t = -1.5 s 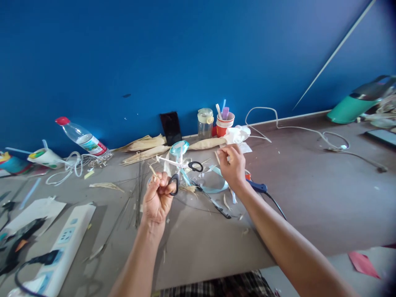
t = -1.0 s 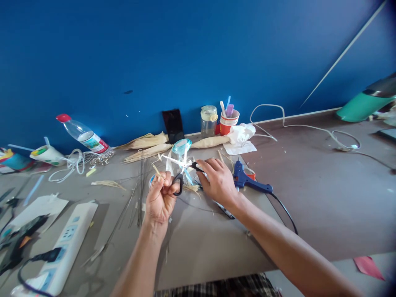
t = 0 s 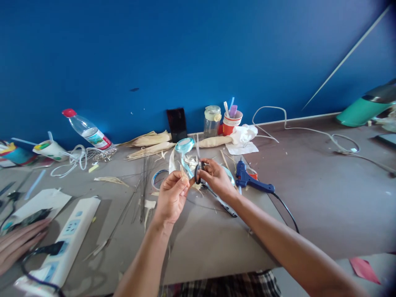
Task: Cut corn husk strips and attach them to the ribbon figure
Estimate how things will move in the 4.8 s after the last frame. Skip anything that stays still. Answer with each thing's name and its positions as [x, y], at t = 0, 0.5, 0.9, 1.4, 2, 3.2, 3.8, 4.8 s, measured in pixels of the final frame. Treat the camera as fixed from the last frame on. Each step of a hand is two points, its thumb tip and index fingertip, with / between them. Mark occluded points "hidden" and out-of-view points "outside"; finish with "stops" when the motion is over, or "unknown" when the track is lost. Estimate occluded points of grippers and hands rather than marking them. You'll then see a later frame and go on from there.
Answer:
black-handled scissors: [199, 163] [207, 179] [206, 184] [206, 184] [208, 179] [232, 149] [237, 151] [237, 151]
small corn husk strip: [183, 176] [180, 172] [187, 175] [187, 177] [188, 177] [192, 180] [196, 176] [198, 176]
left hand: [188, 178]/[185, 183] [184, 175]/[182, 179] [190, 179]/[187, 181] [190, 179]/[187, 182] [190, 179]/[186, 182] [193, 179]/[192, 181] [197, 181]/[195, 184] [199, 180]/[199, 183]
right hand: [199, 169]/[201, 159] [208, 188]/[196, 177] [207, 192]/[196, 185] [206, 192]/[199, 191] [205, 180]/[199, 178] [232, 155]/[229, 150] [200, 175]/[194, 174] [203, 171]/[204, 178]

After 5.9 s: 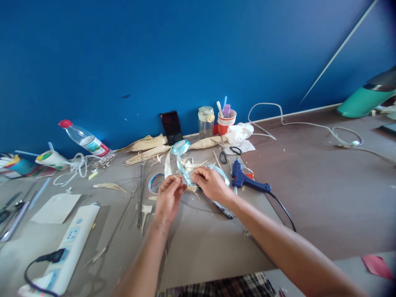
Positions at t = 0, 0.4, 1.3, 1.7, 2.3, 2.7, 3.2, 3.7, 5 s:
small corn husk strip: [186, 178] [188, 180] [187, 181] [187, 182] [185, 183] [184, 181] [184, 182] [185, 182] [192, 185]
left hand: [182, 178]/[182, 179] [182, 179]/[182, 179] [182, 178]/[182, 180] [184, 179]/[184, 182] [181, 178]/[180, 182] [181, 179]/[178, 175] [181, 177]/[177, 184] [181, 177]/[178, 186] [192, 190]/[186, 183]
right hand: [193, 176]/[198, 183] [194, 175]/[199, 186] [192, 180]/[191, 184] [193, 181]/[190, 185] [193, 182]/[192, 188] [194, 182]/[192, 188] [195, 182]/[193, 186] [191, 184]/[192, 189] [195, 179]/[192, 180]

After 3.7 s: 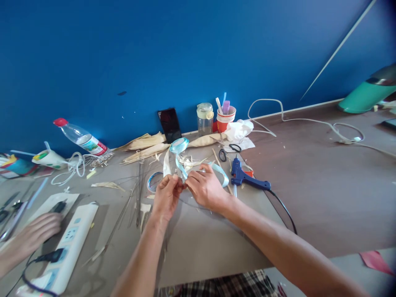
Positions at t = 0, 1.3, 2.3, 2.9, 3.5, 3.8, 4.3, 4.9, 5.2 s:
left hand: [179, 176]/[177, 184] [191, 189]/[184, 181] [191, 189]/[184, 182] [190, 186]/[185, 182] [190, 184]/[188, 186] [185, 181]/[185, 194] [189, 184]/[186, 181] [177, 179]/[180, 192] [176, 179]/[178, 193]
right hand: [190, 182]/[190, 188] [193, 177]/[190, 179] [189, 180]/[190, 185] [191, 181]/[192, 185] [189, 175]/[191, 179] [188, 176]/[190, 181] [189, 174]/[192, 179] [187, 181]/[188, 186] [186, 184]/[189, 190]

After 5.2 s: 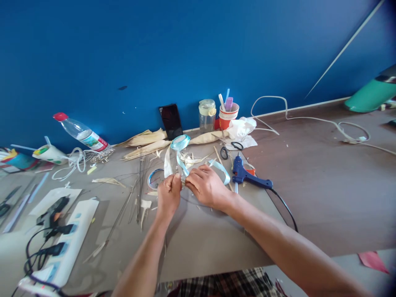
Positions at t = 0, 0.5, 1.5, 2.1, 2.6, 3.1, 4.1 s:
small corn husk strip: [183, 179] [194, 167] [196, 162] [198, 161] stops
left hand: [177, 175]/[179, 190] [161, 170]/[166, 177] [163, 175]/[162, 169] [159, 171]/[155, 166] [163, 178]/[168, 173] [150, 182]/[156, 181] [161, 189]/[168, 193]
right hand: [187, 181]/[190, 187] [197, 170]/[196, 174] [203, 165]/[201, 168] [206, 161]/[204, 166] stops

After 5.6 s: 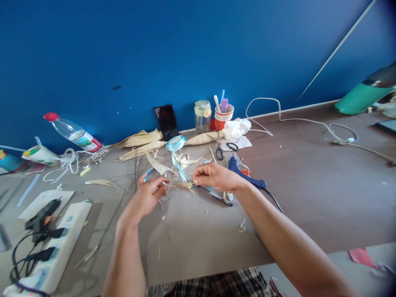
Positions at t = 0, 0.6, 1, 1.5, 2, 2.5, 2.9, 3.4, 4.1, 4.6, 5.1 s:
small corn husk strip: [191, 179] [175, 186] [179, 178] [184, 178] [184, 180] [184, 180] [184, 183] [185, 183] [188, 185] stops
thin metal wire: [183, 185] [197, 208] [195, 202] [187, 219] [191, 222] [190, 223] [203, 217] [194, 223] [189, 226] stops
left hand: [166, 186]/[170, 186] [165, 172]/[165, 170] [168, 173]/[167, 173] [183, 179]/[181, 177] [183, 180]/[181, 177] [183, 180]/[181, 177] [183, 183]/[182, 182] [188, 185]/[187, 186] [191, 186]/[189, 188] stops
right hand: [195, 183]/[196, 187] [178, 189]/[180, 194] [183, 181]/[185, 186] [185, 174]/[186, 178] [183, 175]/[187, 178] [179, 177]/[186, 182] [180, 182]/[187, 185] [186, 181]/[180, 180] [187, 179]/[192, 184] [187, 175]/[203, 184] [191, 178]/[191, 185]

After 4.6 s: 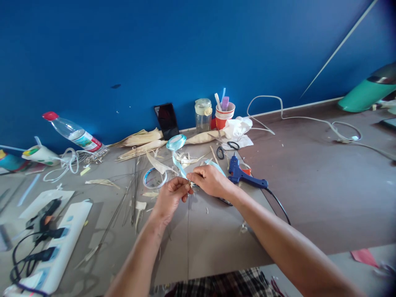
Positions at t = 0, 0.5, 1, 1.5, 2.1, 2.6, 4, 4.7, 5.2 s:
small corn husk strip: [191, 184] [191, 185] [190, 185] [190, 186] [190, 187] [190, 186] [157, 176] [156, 177] [185, 189]
thin metal wire: [188, 227] [188, 227] [184, 227] [180, 227] [170, 229] [170, 229] [159, 214] [154, 209] [163, 223]
left hand: [192, 185]/[189, 188] [191, 185]/[189, 189] [190, 185]/[188, 188] [188, 184]/[189, 185] [189, 186]/[190, 186] [188, 186]/[186, 187] [152, 171]/[151, 173] [151, 170]/[152, 173] [183, 195]/[185, 198]
right hand: [188, 174]/[204, 183] [191, 177]/[192, 185] [190, 177]/[191, 184] [193, 174]/[191, 181] [192, 175]/[190, 182] [190, 174]/[189, 180] [201, 165]/[197, 162] [201, 162]/[197, 160] [191, 160]/[187, 159]

